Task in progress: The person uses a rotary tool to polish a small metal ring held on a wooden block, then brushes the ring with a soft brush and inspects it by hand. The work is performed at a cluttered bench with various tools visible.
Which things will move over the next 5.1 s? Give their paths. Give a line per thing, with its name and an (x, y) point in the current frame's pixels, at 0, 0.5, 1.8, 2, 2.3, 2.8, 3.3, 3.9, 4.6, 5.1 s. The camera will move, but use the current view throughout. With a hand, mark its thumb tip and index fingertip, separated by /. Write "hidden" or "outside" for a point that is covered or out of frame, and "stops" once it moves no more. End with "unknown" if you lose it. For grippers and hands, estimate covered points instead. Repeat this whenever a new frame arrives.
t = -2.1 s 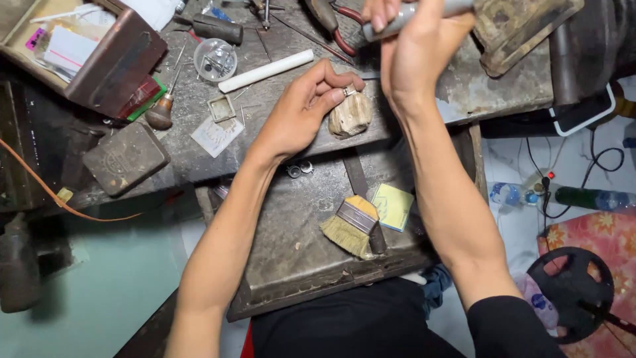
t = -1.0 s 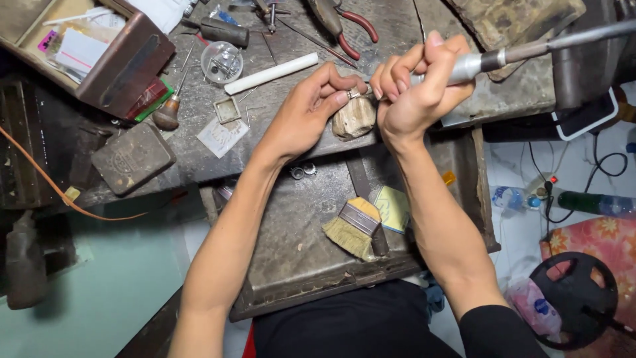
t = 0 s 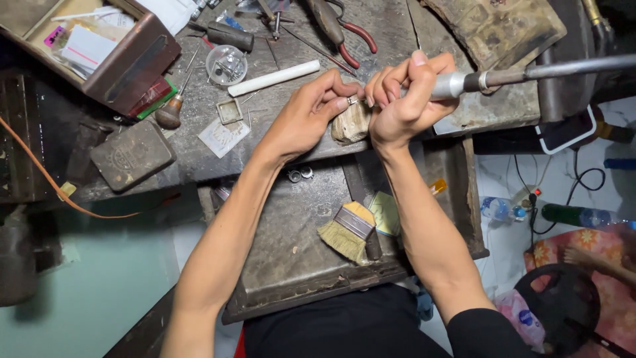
silver rotary tool handpiece: (443, 87) (443, 84) (451, 82) (451, 83) (449, 86) (451, 86) (447, 83) (467, 47) (365, 19) (463, 75)
left hand: (345, 102)/(344, 103) (344, 100)/(343, 103) (350, 100)/(347, 102) (351, 100)/(347, 103) (351, 100)/(343, 103) (351, 100)/(343, 103) (350, 100)/(342, 103) (349, 100)/(355, 96) (346, 102)/(347, 99) (349, 101)/(349, 100)
right hand: (418, 56)/(418, 81) (416, 56)/(417, 80) (425, 52)/(424, 77) (425, 52)/(425, 79) (424, 55)/(422, 81) (428, 56)/(426, 81) (421, 56)/(419, 81) (442, 15)/(434, 48) outside/(348, 37) (439, 43)/(434, 74)

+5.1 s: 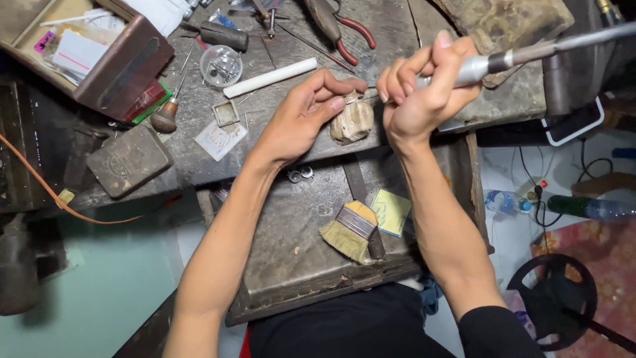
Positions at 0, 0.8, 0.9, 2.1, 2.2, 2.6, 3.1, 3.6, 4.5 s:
silver rotary tool handpiece: (465, 72) (451, 76) (450, 76) (448, 77) (448, 77) (447, 77) (450, 78) (450, 76) (445, 82)
right hand: (439, 39)/(434, 71) (426, 44)/(425, 74) (426, 44)/(425, 73) (422, 45)/(422, 74) (420, 47)/(421, 75) (420, 47)/(420, 73) (425, 48)/(422, 75) (425, 46)/(423, 76) (419, 52)/(418, 76)

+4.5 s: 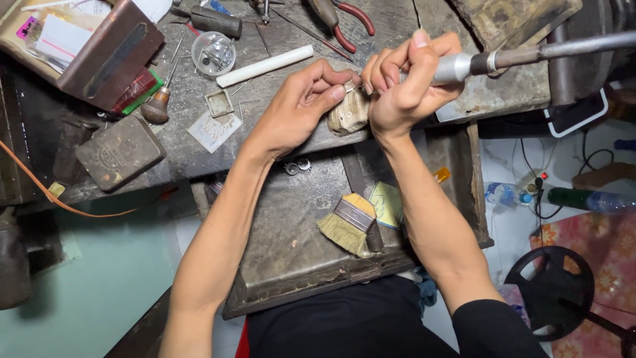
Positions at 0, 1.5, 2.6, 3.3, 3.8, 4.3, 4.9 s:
silver rotary tool handpiece: (447, 69) outside (447, 74) (443, 71) (452, 69) outside outside
right hand: (420, 38)/(419, 63) outside/(352, 8) (419, 41)/(422, 69) (411, 42)/(416, 67) (421, 37)/(425, 63) outside/(390, 6) outside/(354, 11)

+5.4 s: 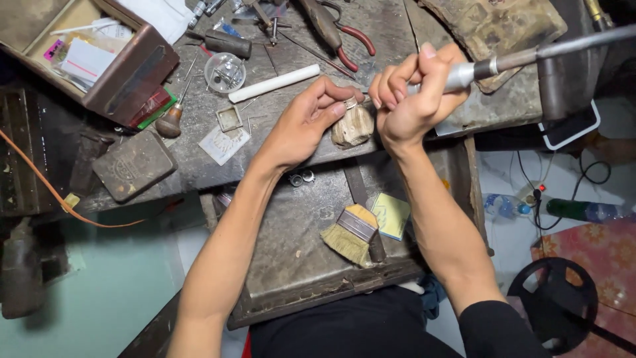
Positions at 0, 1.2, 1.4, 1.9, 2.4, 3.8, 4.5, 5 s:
silver rotary tool handpiece: (453, 78) (435, 89) (436, 88) (446, 88) (438, 91) (384, 22) (362, 20) (462, 62)
right hand: (426, 50)/(426, 77) (404, 64)/(410, 85) (406, 63)/(411, 85) (415, 62)/(419, 85) (408, 63)/(412, 85) outside/(374, 27) outside/(350, 31) (436, 30)/(434, 68)

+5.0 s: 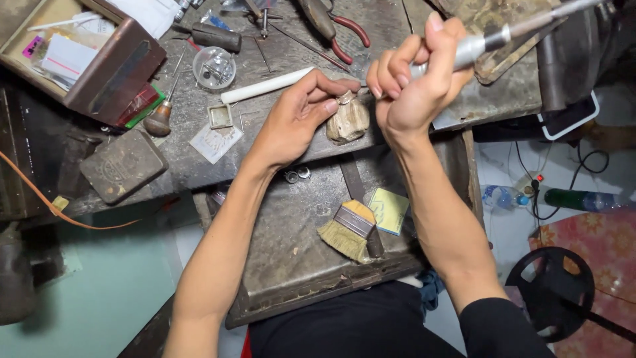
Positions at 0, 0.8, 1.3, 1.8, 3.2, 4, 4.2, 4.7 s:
silver rotary tool handpiece: (457, 55) (446, 78) (443, 80) (443, 81) (444, 82) (439, 83) stops
right hand: (430, 21)/(429, 61) (417, 47)/(418, 76) (416, 49)/(418, 77) (415, 50)/(417, 78) (415, 51)/(416, 79) (411, 53)/(413, 79) stops

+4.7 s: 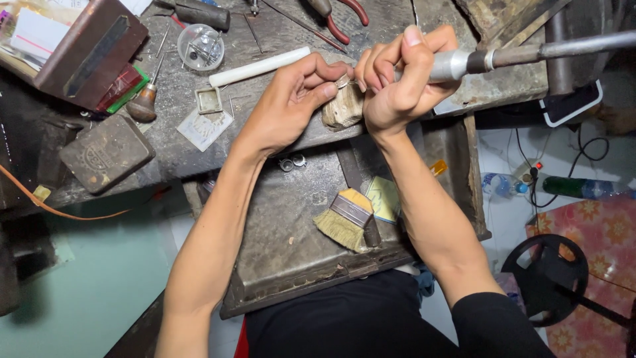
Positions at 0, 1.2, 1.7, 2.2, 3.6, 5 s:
silver rotary tool handpiece: (443, 67) (421, 6) (361, 1) (465, 49) (442, 82) (440, 67)
right hand: (412, 32)/(413, 60) outside/(397, 12) outside/(342, 15) (439, 11)/(436, 49) (409, 51)/(414, 68) (409, 34)/(412, 61)

